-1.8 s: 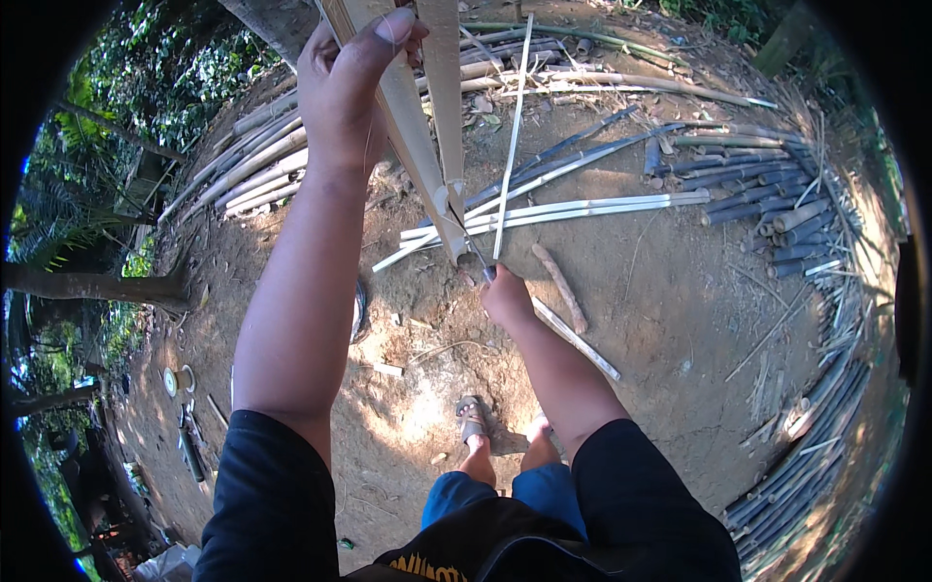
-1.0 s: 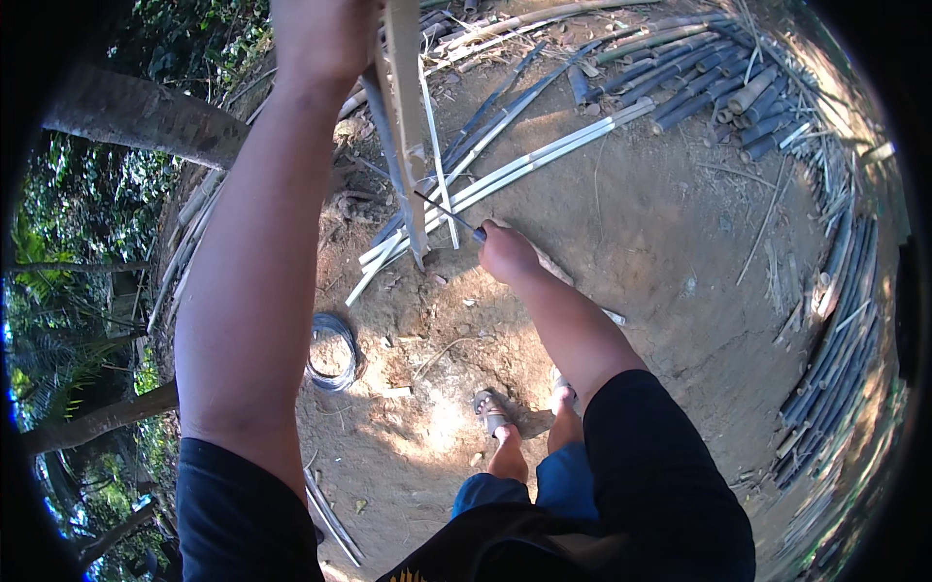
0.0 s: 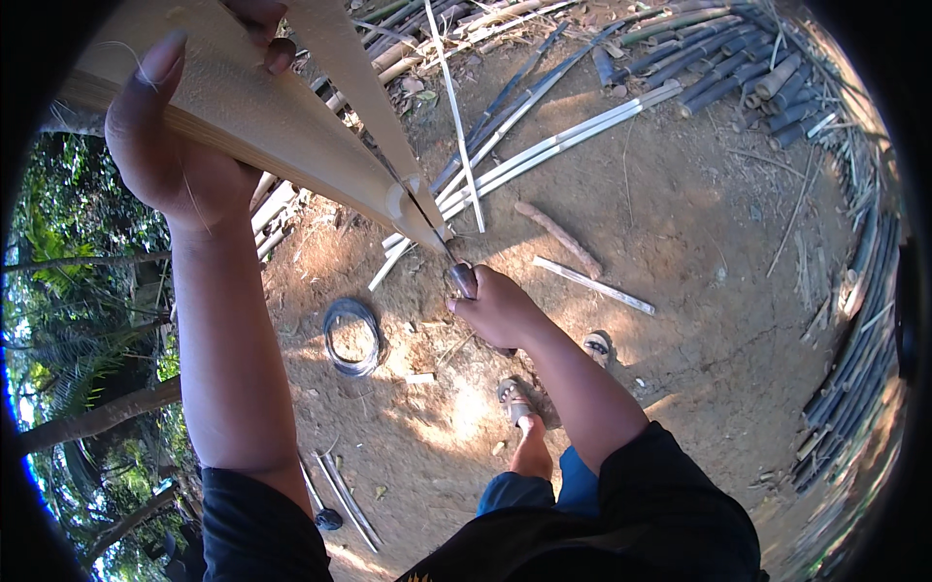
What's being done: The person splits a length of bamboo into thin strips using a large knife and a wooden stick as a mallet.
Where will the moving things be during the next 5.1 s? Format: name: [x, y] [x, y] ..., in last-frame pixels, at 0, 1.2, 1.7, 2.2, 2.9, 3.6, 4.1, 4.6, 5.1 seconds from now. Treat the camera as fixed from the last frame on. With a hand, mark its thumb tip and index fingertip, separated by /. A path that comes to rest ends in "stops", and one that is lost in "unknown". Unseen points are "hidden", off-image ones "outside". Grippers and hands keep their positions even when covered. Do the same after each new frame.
large knife with wooden handle: [441, 242] [419, 219] [412, 222] [405, 226] [364, 230] [365, 243] [373, 241] [380, 251] [401, 239]
wide length of split bamboo: [291, 131] hidden hidden [281, 193] [321, 207] [332, 216] [329, 210] [331, 213] [344, 184]
thick wooden stick: [561, 237] [561, 237] [561, 237] [561, 237] [561, 237] [522, 204] [388, 164] [531, 3] [411, 118]
long thin bamboo strip: [357, 80] hidden hidden [293, 163] [323, 191] [333, 199] [334, 187] [333, 189] [349, 154]
right hand: [454, 305]/[476, 297] [438, 268]/[446, 258] [458, 274]/[471, 252] [403, 280]/[416, 279] [532, 279]/[528, 248] [568, 233]/[570, 220] [467, 164]/[458, 146] [497, 13]/outside [472, 114]/[472, 91]

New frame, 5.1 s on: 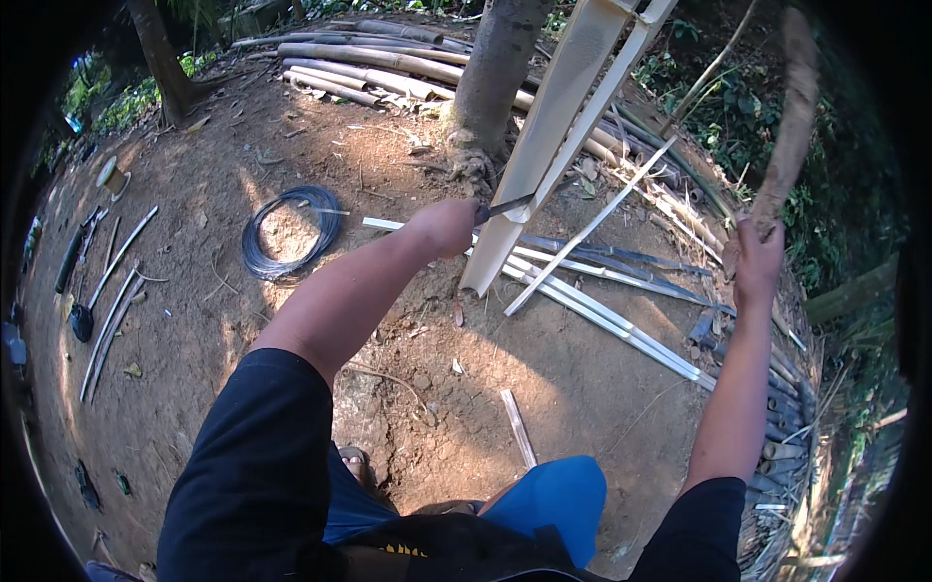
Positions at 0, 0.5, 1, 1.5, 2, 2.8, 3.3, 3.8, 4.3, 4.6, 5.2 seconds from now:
large knife with wooden handle: [501, 208] [496, 212] [502, 240] [511, 252] [527, 266] [513, 269] [534, 275] [558, 284] [488, 321] [514, 339] [648, 570]
wide length of split bamboo: [556, 102] [548, 98] [564, 75] [599, 63] [599, 97] [586, 119] [617, 164] [622, 152] [590, 127] [595, 105] hidden
thick wooden stick: [786, 145] [627, 286] [655, 514] stops
long thin bamboo strip: [604, 95] [594, 95] [607, 76] [623, 69] [634, 108] [607, 123] [630, 153] [659, 195] [670, 202] [694, 478] [694, 478]
left hand: [462, 227]/[472, 216] [460, 235]/[467, 223] [503, 255]/[491, 263] [639, 91]/[576, 21] [635, 53]/[612, 50] [622, 76]/[629, 74] [682, 125]/[686, 112] [683, 114]/[673, 105] [648, 51]/[643, 50] outside unknown
right hand: [732, 217]/[742, 208] [598, 357]/[614, 344] [553, 328]/[570, 316] [489, 275]/[488, 280] [506, 304]/[521, 305] [494, 303]/[503, 303] [521, 314]/[531, 310] [547, 323]/[557, 321] [472, 351]/[477, 351] [487, 371]/[492, 374] outside

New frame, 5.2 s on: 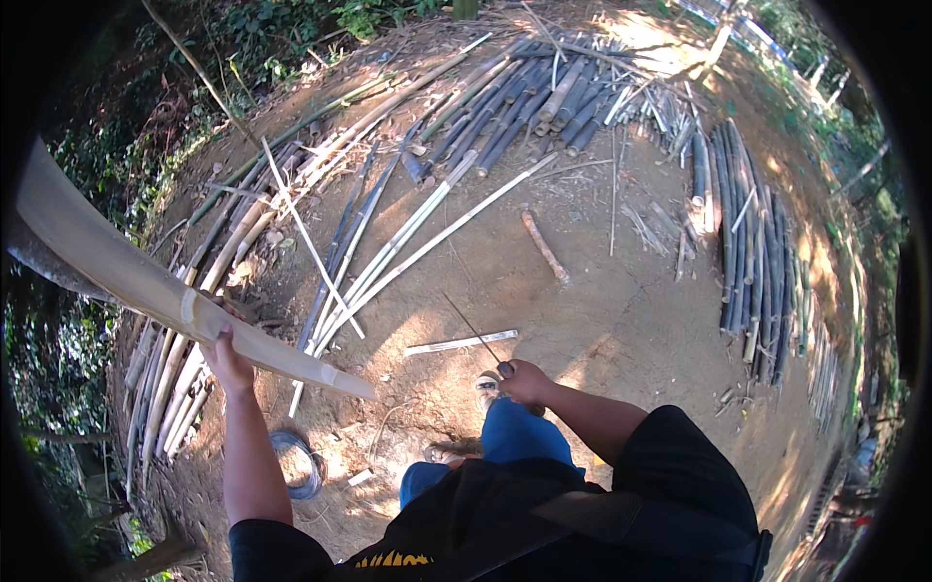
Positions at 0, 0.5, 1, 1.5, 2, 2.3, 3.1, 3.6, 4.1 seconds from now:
large knife with wooden handle: [479, 338] [449, 250] [423, 181] [381, 129] [331, 182] [265, 299] hidden hidden outside
wide length of split bamboo: [189, 310] [204, 283] [218, 292] [300, 174] [205, 261] outside hidden hidden outside
left hand: [227, 326]/[217, 299] [358, 344]/[352, 327] [393, 350]/[383, 344] [416, 337]/[397, 328] unknown
right hand: [496, 386]/[504, 379] [470, 311]/[460, 322] [550, 179]/[446, 254] [389, 288]/[405, 243] [358, 355]/[374, 309] [348, 465]/[354, 417] outside outside outside

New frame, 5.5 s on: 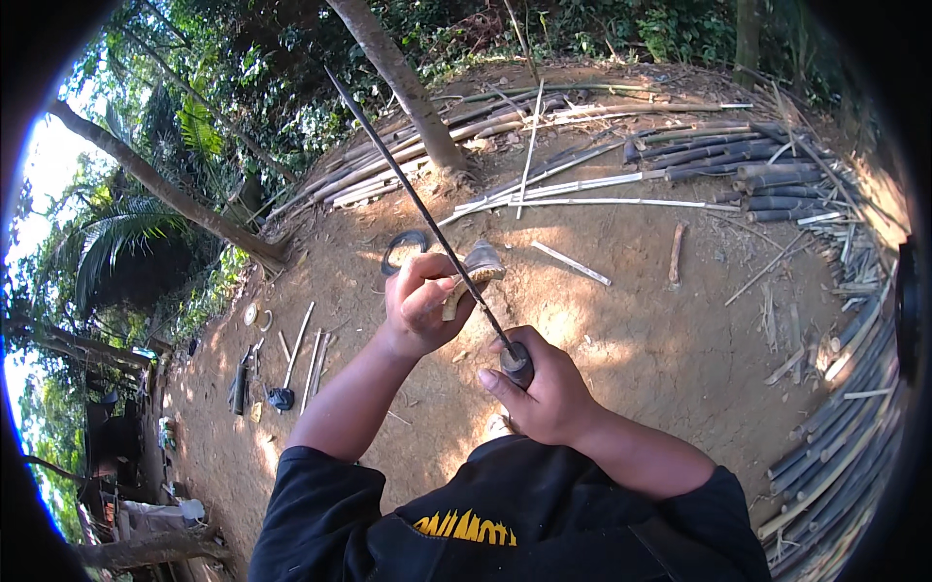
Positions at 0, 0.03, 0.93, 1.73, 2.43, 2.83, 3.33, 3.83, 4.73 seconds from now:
large knife with wooden handle: [437, 233] [436, 231] [435, 249] [438, 245] [445, 242] [451, 236] stops
wide length of split bamboo: [476, 274] [475, 275] [479, 282] [491, 277] [498, 272] stops
left hand: [482, 283]/[450, 278] [482, 284]/[450, 280] [482, 305]/[468, 300] [479, 289]/[470, 296] [481, 288]/[476, 293] [487, 287]/[482, 293] stops
right hand: [483, 376]/[501, 354] [483, 377]/[502, 355] [480, 389]/[499, 363] [487, 388]/[508, 356] [496, 382]/[516, 352] [500, 382]/[520, 352] stops

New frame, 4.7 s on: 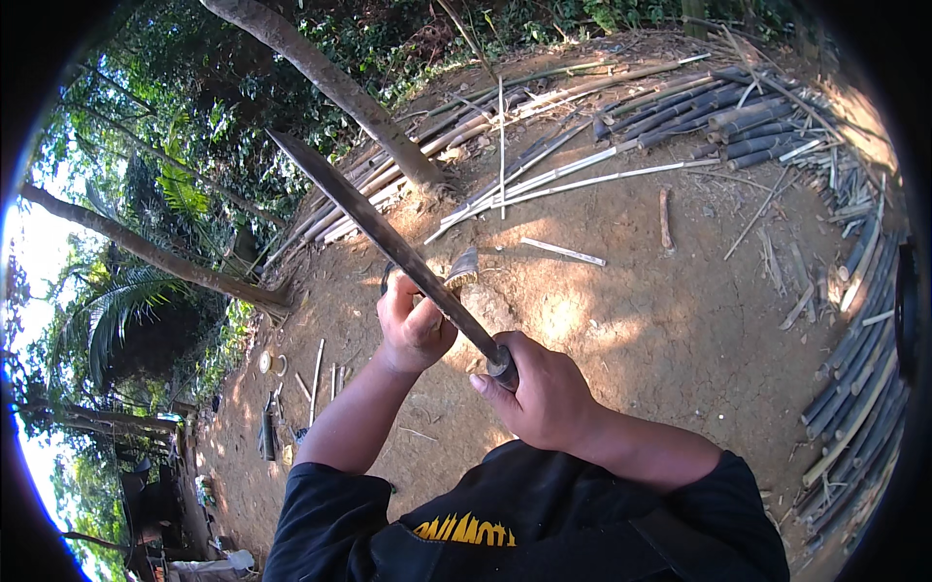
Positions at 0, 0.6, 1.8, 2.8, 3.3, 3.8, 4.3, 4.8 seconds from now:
large knife with wooden handle: [402, 255] [411, 252] [420, 246] [455, 199] [484, 223] [449, 177] [452, 180] [487, 178]
wide length of split bamboo: [462, 272] [466, 269] [471, 269] [465, 257] [466, 251] [455, 234] [454, 229] [481, 225]
right hand: [478, 382]/[496, 346] [484, 379]/[501, 342] [484, 383]/[502, 350] [509, 333]/[518, 317] [516, 330]/[524, 319] [504, 308]/[512, 296] [504, 300]/[512, 286] [537, 289]/[549, 262]

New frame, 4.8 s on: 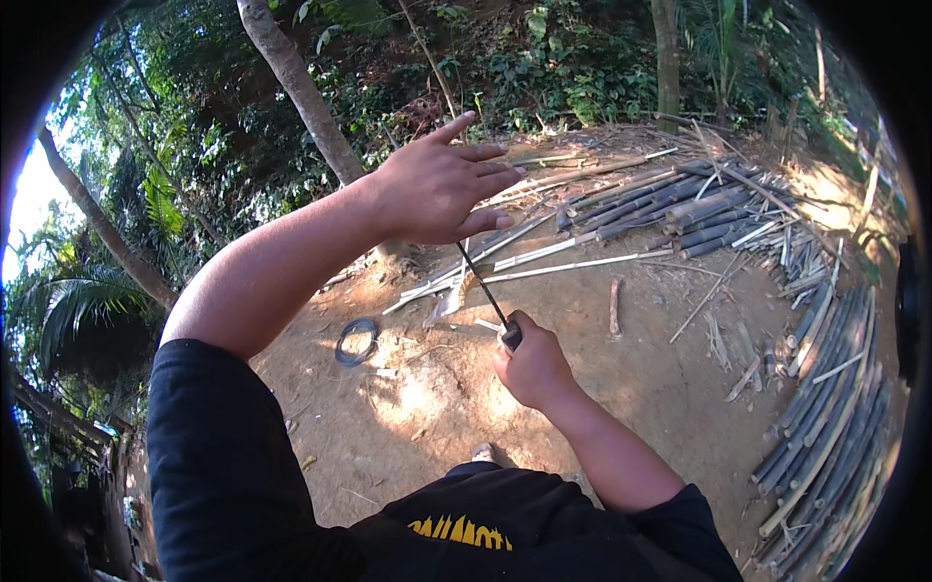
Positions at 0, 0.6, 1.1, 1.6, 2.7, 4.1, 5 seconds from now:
large knife with wooden handle: [466, 258] [468, 248] [495, 239] [491, 240] [522, 215] [506, 168] [440, 115]
wide length of split bamboo: [456, 295] [462, 290] [478, 282] [475, 277] [505, 242] [474, 197] [408, 136]
left hand: [508, 218]/[518, 166] [536, 209]/[552, 155] [575, 178]/[588, 123] [563, 194]/[577, 148] [534, 178]/[536, 172] [477, 149]/[477, 143] [430, 63]/[439, 56]
right hand: [496, 352]/[507, 332] [498, 354]/[505, 342] [517, 338]/[523, 334] [512, 335]/[519, 321] [534, 290]/[540, 286] [517, 228]/[523, 227] [429, 141]/[439, 137]

